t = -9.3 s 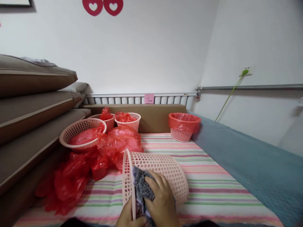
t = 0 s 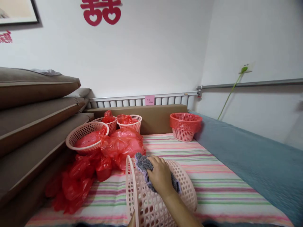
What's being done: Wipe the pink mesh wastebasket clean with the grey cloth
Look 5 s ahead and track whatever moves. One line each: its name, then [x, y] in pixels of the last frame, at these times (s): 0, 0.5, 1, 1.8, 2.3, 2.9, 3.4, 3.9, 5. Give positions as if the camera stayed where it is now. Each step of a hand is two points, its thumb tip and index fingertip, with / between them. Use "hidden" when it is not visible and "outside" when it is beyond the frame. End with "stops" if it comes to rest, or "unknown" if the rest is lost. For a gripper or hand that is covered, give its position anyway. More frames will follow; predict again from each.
pink mesh wastebasket: [160, 194] [160, 194] [146, 183] [146, 190] [148, 192] [149, 195] [150, 180] [149, 185] [153, 194]
grey cloth: [147, 169] [152, 186] [139, 191] [136, 173] [138, 186] [135, 179] [142, 190] [139, 171] [142, 178]
right hand: [152, 167]/[146, 158] [163, 189]/[154, 173] [151, 200]/[140, 182] [141, 173]/[135, 162] [148, 191]/[138, 176] [142, 180]/[134, 169] [152, 191]/[143, 177] [143, 172]/[138, 161] [151, 181]/[144, 167]

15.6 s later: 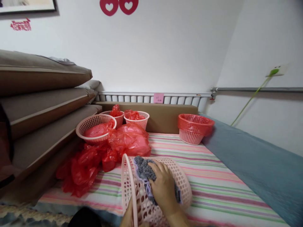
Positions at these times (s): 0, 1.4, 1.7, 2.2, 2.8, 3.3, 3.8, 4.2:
pink mesh wastebasket: [155, 190] [158, 193] [150, 186] [149, 183] [148, 188] [150, 190] [154, 187] [156, 183]
grey cloth: [146, 173] [145, 180] [147, 169] [143, 184] [141, 171] [142, 180] [148, 173] [144, 181]
right hand: [155, 178]/[147, 164] [154, 184]/[146, 170] [154, 173]/[148, 160] [152, 191]/[145, 176] [147, 173]/[141, 162] [153, 184]/[145, 170] [153, 178]/[148, 165] [153, 188]/[146, 172]

